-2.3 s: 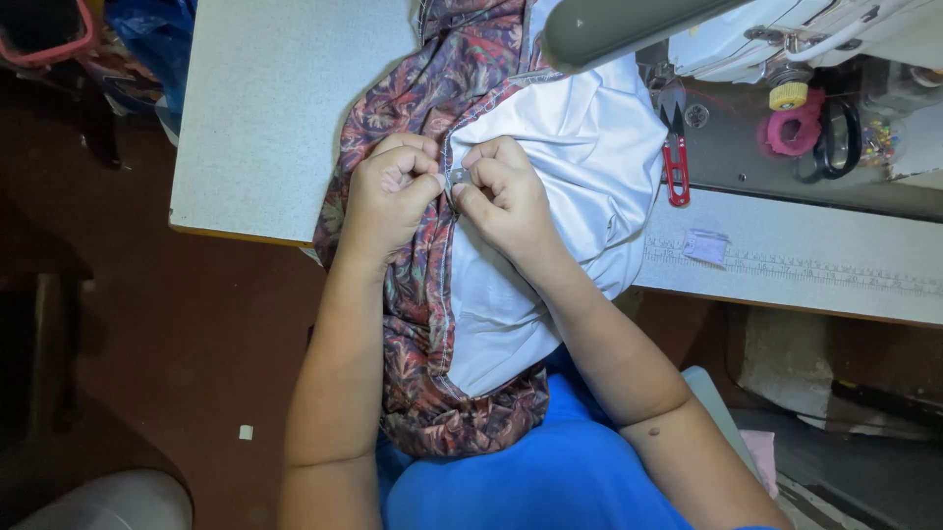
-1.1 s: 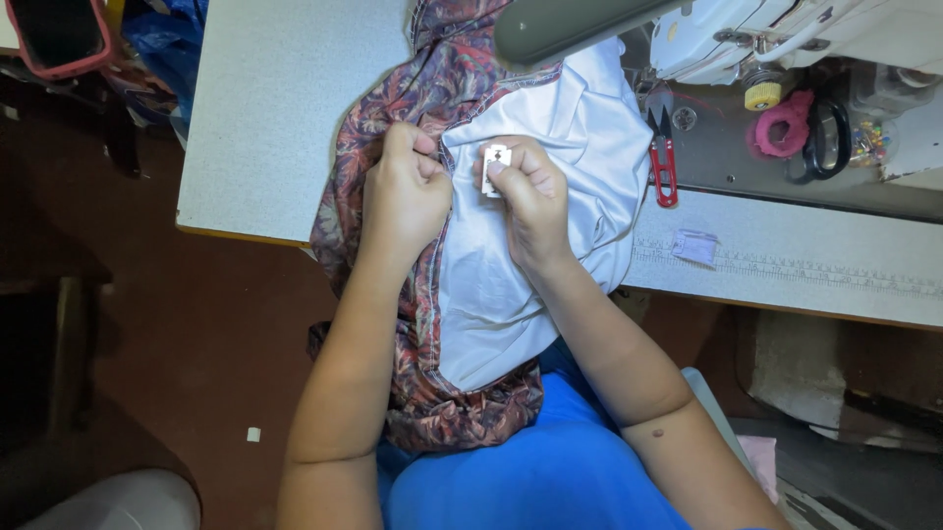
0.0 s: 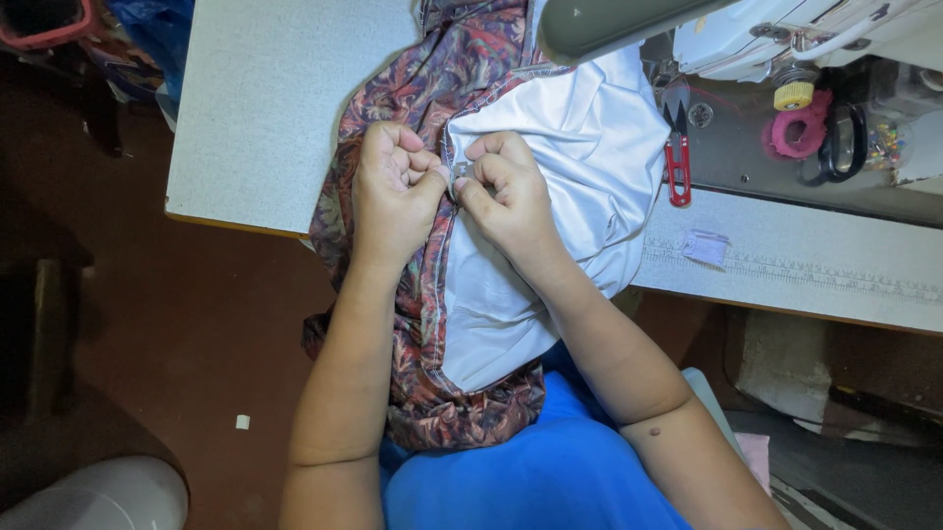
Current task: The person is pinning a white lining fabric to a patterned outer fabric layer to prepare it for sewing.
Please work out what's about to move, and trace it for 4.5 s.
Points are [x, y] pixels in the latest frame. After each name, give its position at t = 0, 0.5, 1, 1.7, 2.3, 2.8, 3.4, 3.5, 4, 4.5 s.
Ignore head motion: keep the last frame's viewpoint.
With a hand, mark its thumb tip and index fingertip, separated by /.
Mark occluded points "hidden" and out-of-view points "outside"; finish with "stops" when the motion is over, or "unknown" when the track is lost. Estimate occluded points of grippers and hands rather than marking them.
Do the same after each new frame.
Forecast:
metal razor blade: [461, 172] [460, 167] [459, 169] [505, 145] [514, 210] [522, 202] [516, 215] [499, 192] [467, 174] [456, 184]
left hand: [439, 169]/[419, 146] [438, 170]/[418, 148] [437, 171]/[417, 148] [434, 169]/[412, 147] [444, 156]/[437, 147] [434, 173]/[418, 151] [430, 174]/[412, 150] [431, 174]/[410, 151] [429, 175]/[408, 147] [425, 176]/[401, 153]
right hand: [461, 178]/[474, 196] [459, 176]/[474, 193] [458, 178]/[477, 196] [509, 147]/[508, 158] [520, 211]/[522, 206] [543, 207]/[537, 210] [519, 225]/[524, 223] [503, 206]/[507, 198] [460, 183]/[463, 189] [457, 190]/[467, 203]

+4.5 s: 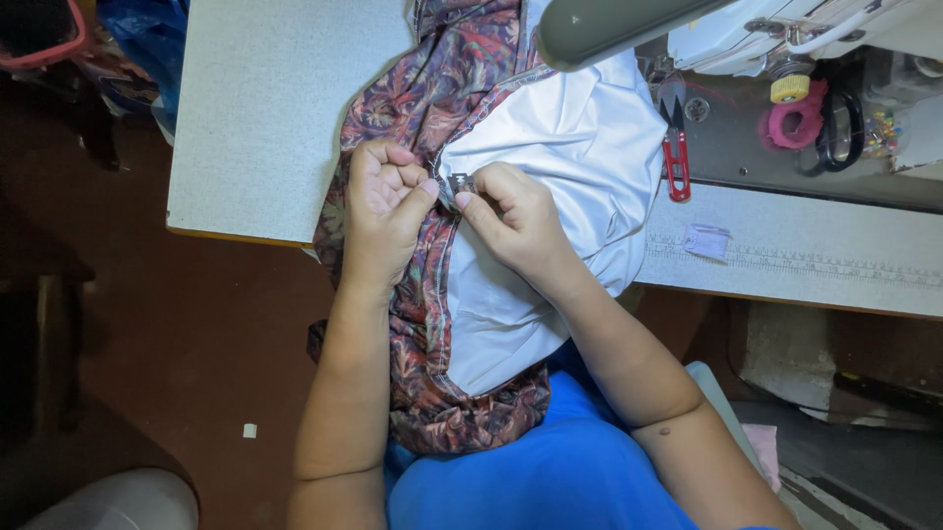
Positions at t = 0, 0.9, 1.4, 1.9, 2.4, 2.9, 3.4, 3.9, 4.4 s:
metal razor blade: [460, 184] [451, 192] [507, 159] [505, 164] [507, 171] [518, 174] [493, 180] stops
left hand: [429, 177]/[403, 155] [426, 181]/[403, 163] [446, 170]/[423, 142] [429, 149]/[423, 138] [448, 157]/[435, 163] [468, 170]/[457, 168] [462, 185]/[449, 176] stops
right hand: [461, 190]/[472, 202] [453, 196]/[470, 210] [498, 174]/[506, 195] [502, 176]/[504, 186] [501, 180]/[506, 193] [516, 182]/[525, 195] [497, 183]/[511, 202] stops

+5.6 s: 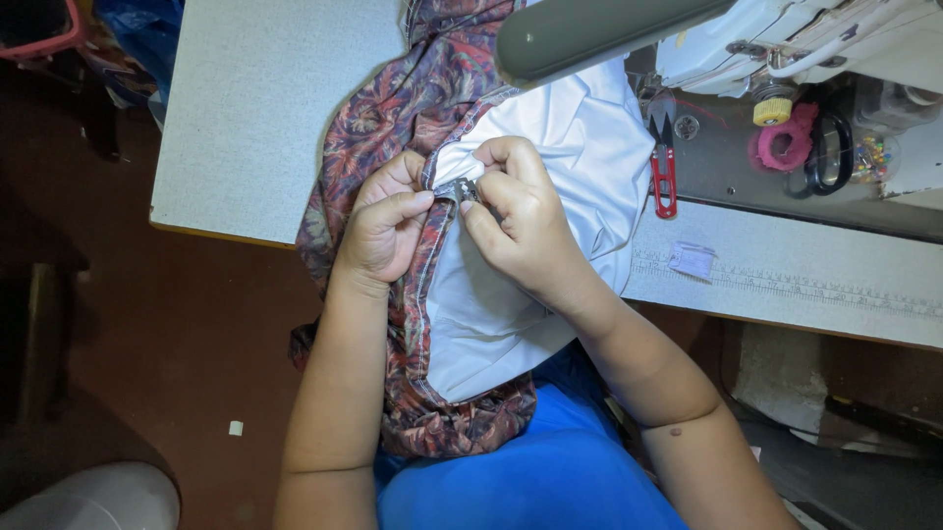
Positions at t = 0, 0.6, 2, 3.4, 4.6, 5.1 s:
metal razor blade: [464, 191] [492, 184] [454, 193] stops
left hand: [431, 198]/[427, 185] [435, 179]/[425, 192] [437, 198]/[430, 195] [434, 201]/[428, 198] [431, 199]/[430, 197] [426, 200]/[425, 196]

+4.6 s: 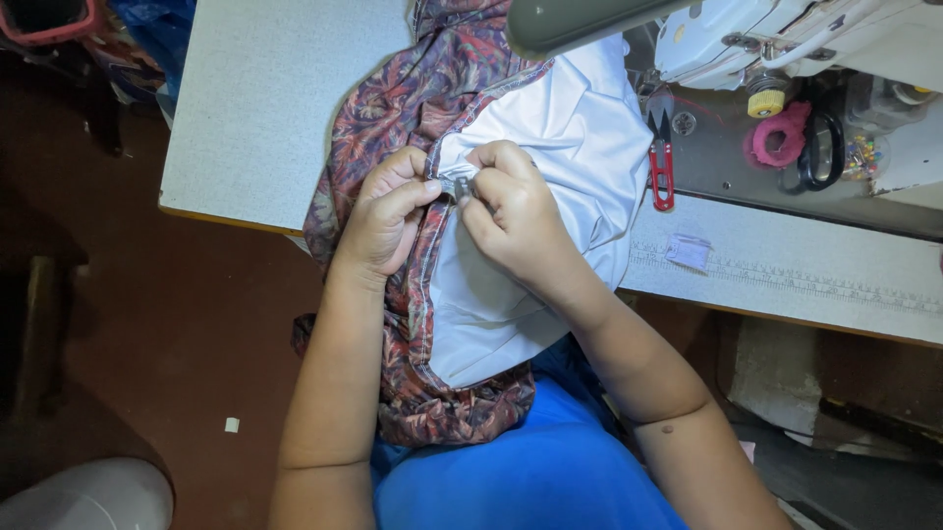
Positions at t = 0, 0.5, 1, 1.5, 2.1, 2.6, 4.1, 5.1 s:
metal razor blade: [463, 188] [462, 183] [460, 192] [489, 171] [460, 176] [455, 181] hidden [482, 193]
right hand: [466, 194]/[485, 211] [465, 193]/[482, 209] [463, 197]/[482, 212] [482, 183]/[488, 204] [459, 183]/[473, 202] [457, 185]/[478, 205] [501, 208]/[481, 214] [477, 208]/[482, 199]

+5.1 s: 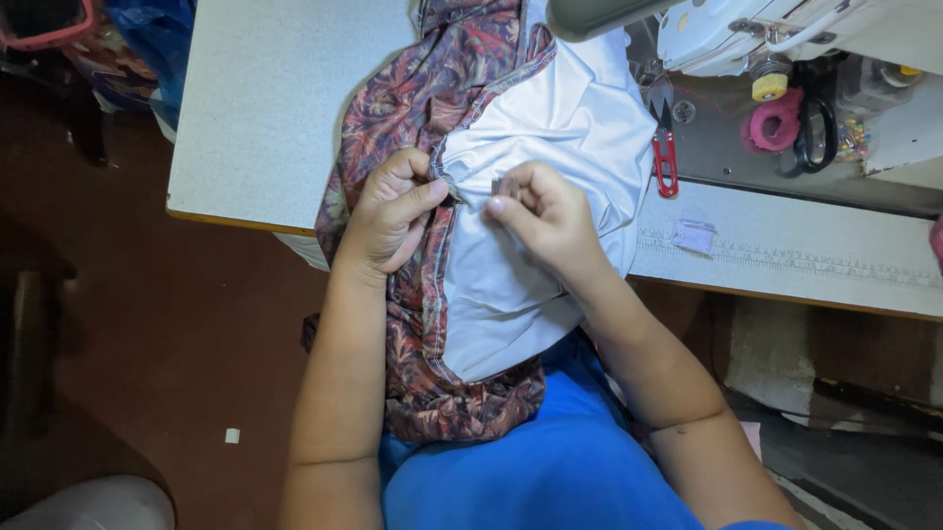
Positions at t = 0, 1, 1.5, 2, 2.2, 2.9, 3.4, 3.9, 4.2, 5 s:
metal razor blade: [498, 185] [492, 193] [479, 193] [474, 179] [486, 178] [470, 184] [467, 183] [472, 187] stops
right hand: [493, 200]/[498, 192] [491, 190]/[488, 191] [475, 195]/[481, 208] [473, 182]/[481, 198] [482, 183]/[491, 195] [470, 187]/[479, 201] [467, 184]/[474, 199] [472, 191]/[484, 205] stops

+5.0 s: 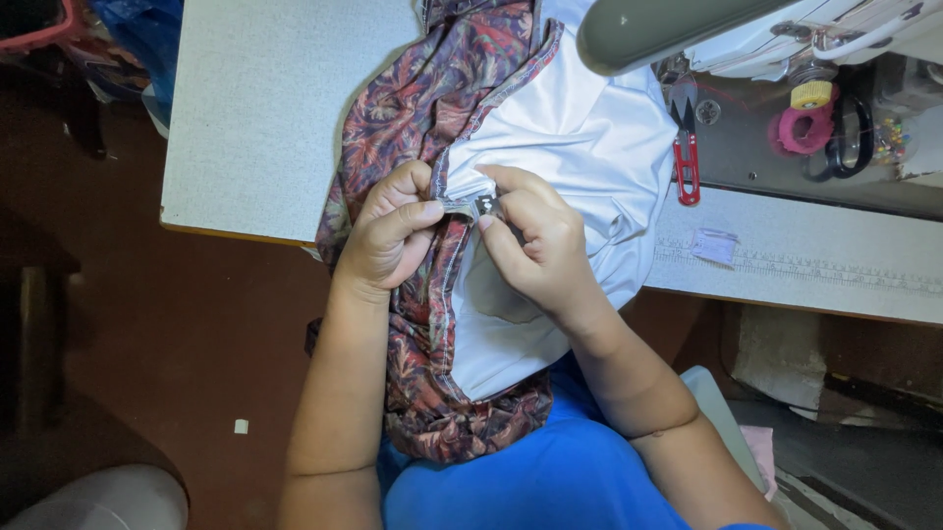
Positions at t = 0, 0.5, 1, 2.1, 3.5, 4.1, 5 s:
metal razor blade: [486, 205] [482, 202] [506, 200] [458, 219] [457, 222] [468, 221] [457, 229]
left hand: [440, 203]/[436, 201] [439, 207]/[435, 203] [440, 187]/[439, 192] [437, 219]/[428, 213] [432, 226]/[426, 221] [428, 226]/[425, 222] [417, 224]/[418, 223]
right hand: [486, 212]/[497, 231] [480, 207]/[495, 229] [497, 209]/[509, 230] [457, 226]/[471, 238] [456, 228]/[475, 241] [464, 227]/[482, 243] [454, 237]/[471, 242]

